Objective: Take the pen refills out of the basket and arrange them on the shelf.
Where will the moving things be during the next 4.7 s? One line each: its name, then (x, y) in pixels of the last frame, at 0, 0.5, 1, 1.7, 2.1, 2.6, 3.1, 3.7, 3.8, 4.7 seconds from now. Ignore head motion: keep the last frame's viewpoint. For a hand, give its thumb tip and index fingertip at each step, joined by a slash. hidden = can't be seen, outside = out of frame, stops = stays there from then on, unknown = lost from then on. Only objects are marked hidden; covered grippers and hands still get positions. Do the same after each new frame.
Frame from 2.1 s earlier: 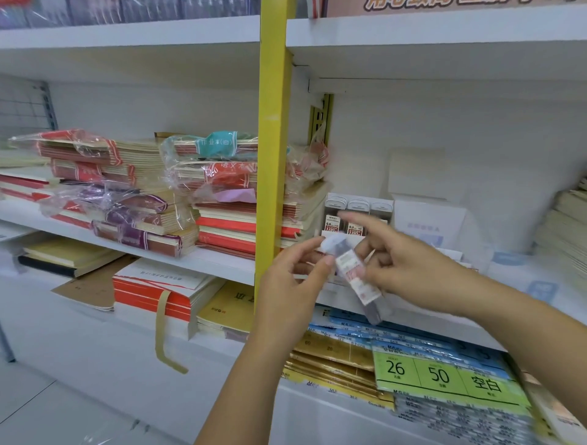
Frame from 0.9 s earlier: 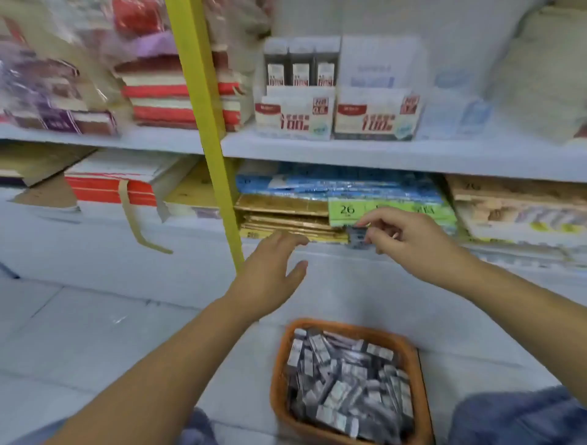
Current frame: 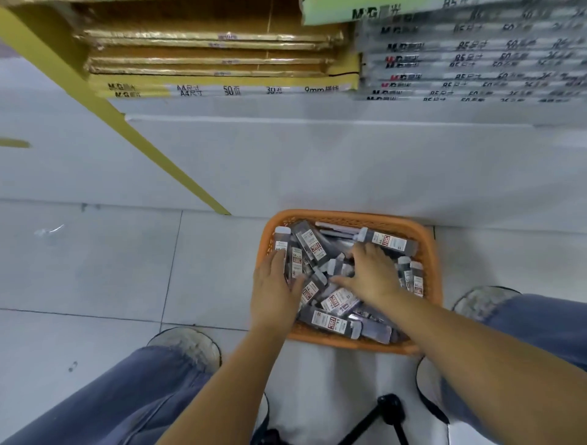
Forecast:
clear refill case with white cap: (388, 241) (374, 240) (373, 242) (384, 248) (516, 271) hidden hidden hidden hidden hidden
clear refill case with white cap: hidden hidden (356, 261) (359, 256) (389, 236) hidden hidden hidden hidden hidden
clear refill case with white cap: (296, 261) (297, 260) (283, 262) (303, 242) (232, 156) hidden hidden hidden hidden hidden
clear refill case with white cap: (281, 246) (274, 254) (267, 262) (282, 246) (174, 158) hidden hidden hidden hidden hidden
left hand: (300, 272)/(278, 248) (294, 270)/(278, 248) (285, 267)/(284, 259) (337, 265)/(327, 250) (280, 182)/(271, 143) unknown
right hand: (329, 278)/(345, 254) (363, 245)/(369, 239) (362, 249)/(368, 236) (372, 236)/(378, 223) (397, 206)/(387, 114) unknown

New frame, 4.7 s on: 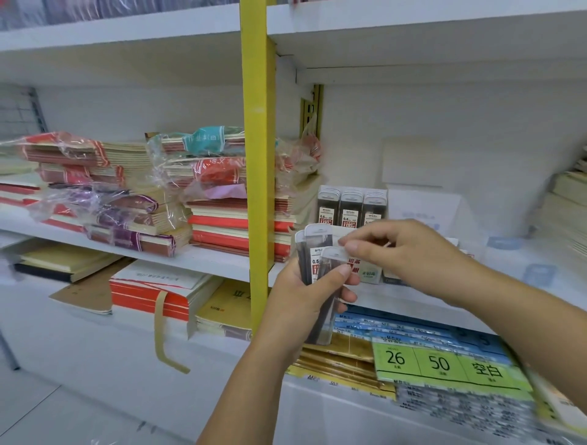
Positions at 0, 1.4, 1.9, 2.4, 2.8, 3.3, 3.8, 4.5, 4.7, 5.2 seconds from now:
clear refill case with white cap: (328, 292) (328, 201) (327, 213) (326, 206) hidden hidden hidden hidden hidden hidden
clear refill case with white cap: (316, 264) (292, 265) (293, 264) (331, 234) (325, 208) (322, 216) (323, 215) hidden hidden hidden
clear refill case with white cap: (303, 261) (278, 265) (277, 266) (300, 274) (285, 267) (293, 263) (336, 258) (327, 213) (326, 219) (327, 220)
left hand: (344, 265)/(344, 255) (294, 255)/(301, 253) (295, 252)/(296, 244) (316, 255)/(320, 246) (284, 252)/(294, 244) (293, 254)/(309, 252) (330, 272)/(330, 254) (325, 266)/(309, 228) (325, 267)/(311, 229) (344, 413)/(345, 375)
right hand: (343, 245)/(335, 246) (322, 179)/(324, 172) (329, 192)/(328, 187) (343, 208)/(339, 192) (320, 186)/(325, 181) (332, 191)/(325, 183) (358, 223)/(348, 213) (327, 192)/(330, 185) (327, 195)/(324, 189) (404, 367)/(390, 357)

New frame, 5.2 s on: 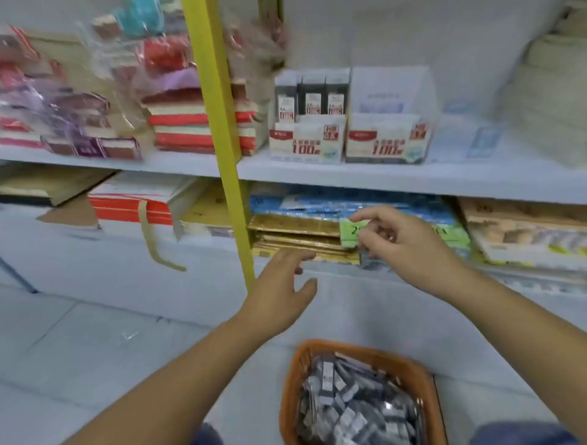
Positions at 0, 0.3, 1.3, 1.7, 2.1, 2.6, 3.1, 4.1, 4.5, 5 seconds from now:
refill case with grey cap: hidden hidden hidden hidden hidden (417, 376) (418, 302) (362, 237) (348, 240) (363, 52)
refill case with grey cap: hidden hidden hidden hidden hidden (379, 373) (357, 300) (316, 223) (322, 236) (289, 177)
refill case with grey cap: hidden hidden hidden hidden hidden hidden hidden (291, 179) (307, 184) (259, 121)
clear refill case with white cap: hidden hidden hidden hidden hidden (345, 345) (324, 297) (275, 205) (287, 212) (249, 158)
left hand: (314, 277)/(315, 251) (322, 398)/(320, 378) (338, 384)/(323, 375) (340, 386)/(322, 380) (335, 388)/(325, 382) (358, 361)/(355, 353) (339, 319)/(341, 309) (306, 207)/(292, 191) (318, 219)/(310, 199) (277, 155)/(262, 138)
right hand: (359, 231)/(347, 224) (376, 392)/(372, 382) (377, 404)/(383, 385) (390, 412)/(393, 390) (390, 397)/(389, 380) (392, 366)/(386, 348) (386, 275)/(380, 270) (358, 206)/(341, 200) (346, 205)/(360, 205) (369, 10)/outside

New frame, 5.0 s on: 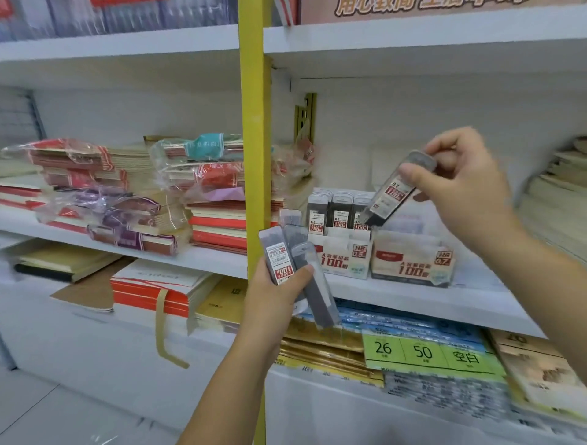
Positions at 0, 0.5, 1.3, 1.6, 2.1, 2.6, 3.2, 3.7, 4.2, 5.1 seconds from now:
refill case with grey cap: (394, 193) (389, 212) (389, 215) (389, 215) (389, 215) hidden hidden hidden hidden hidden
refill case with grey cap: (317, 286) (343, 274) (362, 282) (380, 291) (415, 202) (386, 215) (393, 217) (393, 217) (393, 217) hidden
refill case with grey cap: hidden (324, 231) (344, 246) (341, 254) (337, 245) (338, 251) (379, 260) (384, 272) (383, 278) (386, 216)
refill case with grey cap: (293, 231) (310, 231) (338, 230) (334, 232) (331, 222) (334, 222) (371, 235) (348, 250) (338, 229) (344, 236)
clear refill case with white cap: (280, 264) (308, 252) (325, 267) (323, 267) (317, 257) (315, 258) (345, 270) (327, 273) (317, 254) (319, 255)
clear refill case with white cap: hidden hidden hidden hidden hidden hidden (358, 258) hidden hidden (331, 247)
left hand: (308, 264)/(294, 246) (334, 254)/(321, 235) (358, 269)/(351, 252) (358, 270)/(344, 252) (347, 256)/(347, 250) (343, 261)/(349, 249) (375, 280)/(379, 268) (360, 279)/(350, 255) (347, 259)/(340, 241) (349, 258)/(345, 244)
right hand: (400, 165)/(423, 151) (380, 199)/(387, 193) (353, 307)/(356, 253) (378, 291)/(364, 269) (418, 198)/(443, 152) (385, 199)/(381, 194) (387, 254)/(388, 232) (407, 256)/(406, 249) (382, 277)/(383, 264) (393, 202)/(391, 195)

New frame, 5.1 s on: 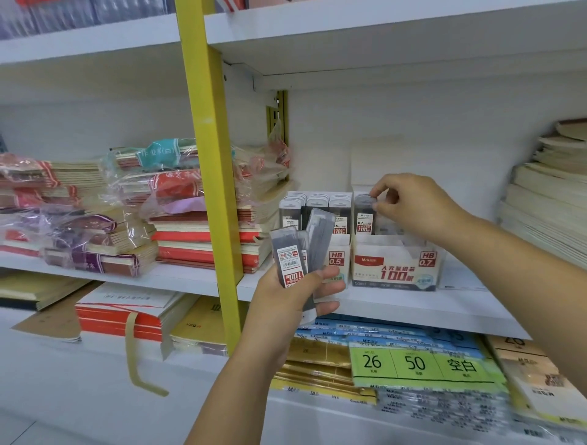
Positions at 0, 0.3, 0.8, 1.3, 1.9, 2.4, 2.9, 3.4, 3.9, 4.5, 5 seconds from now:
refill case with grey cap: (317, 243) (353, 258) (378, 275) (373, 304) (376, 192) (365, 218) stops
clear refill case with white cap: (291, 267) (315, 277) (302, 280) (310, 277) (303, 261) (311, 264) (358, 279) (361, 292) (337, 199) (317, 205) (316, 222)
clear refill case with white cap: (304, 257) (331, 270) (319, 276) hidden hidden (295, 264) (335, 280) (301, 281) (262, 277) (244, 284) (264, 279)
left hand: (323, 267)/(319, 252) (346, 284)/(348, 268) (338, 285)/(335, 266) (340, 287)/(340, 274) (311, 260)/(322, 252) (317, 260)/(324, 255) (366, 285)/(369, 272) (331, 274)/(335, 275) (261, 258)/(276, 250) (243, 260)/(255, 253) (267, 270)/(274, 259)
right hand: (372, 202)/(369, 195) (364, 226)/(353, 206) (393, 273)/(382, 259) (372, 303)/(366, 276) (376, 187)/(372, 167) (365, 210)/(362, 198) (369, 253)/(363, 226) (367, 295)/(367, 279) (339, 188)/(361, 158) (319, 195)/(319, 171) (317, 205)/(313, 187)

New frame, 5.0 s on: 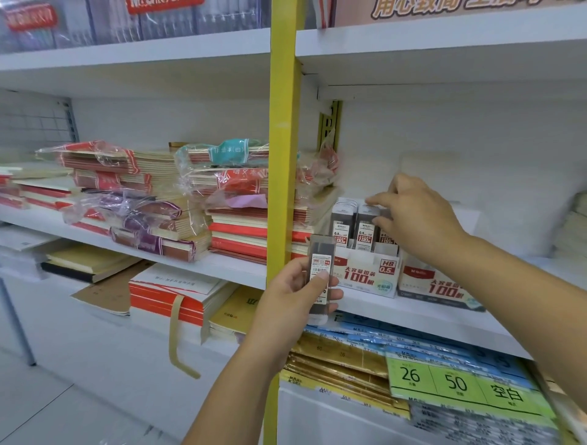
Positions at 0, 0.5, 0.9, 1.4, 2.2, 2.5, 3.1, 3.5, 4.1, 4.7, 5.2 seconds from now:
clear refill case with white cap: (320, 278) (359, 270) (367, 286) (346, 213) (343, 229) stops
bunch of clear refill cases: hidden hidden hidden hidden hidden hidden outside outside outside (408, 373) (406, 386)
left hand: (322, 270)/(330, 260) (340, 287)/(339, 269) (340, 268)/(351, 249) (339, 274)/(330, 236) outside/(350, 434) outside outside outside outside/(422, 435) (416, 373)/(404, 349) (422, 389)/(412, 357)
right hand: (371, 213)/(367, 195) (386, 259)/(388, 246) (360, 277)/(353, 251) (348, 205)/(352, 181) (418, 441)/(407, 435) outside outside outside outside/(467, 438) (450, 358)/(448, 319) (437, 362)/(423, 327)

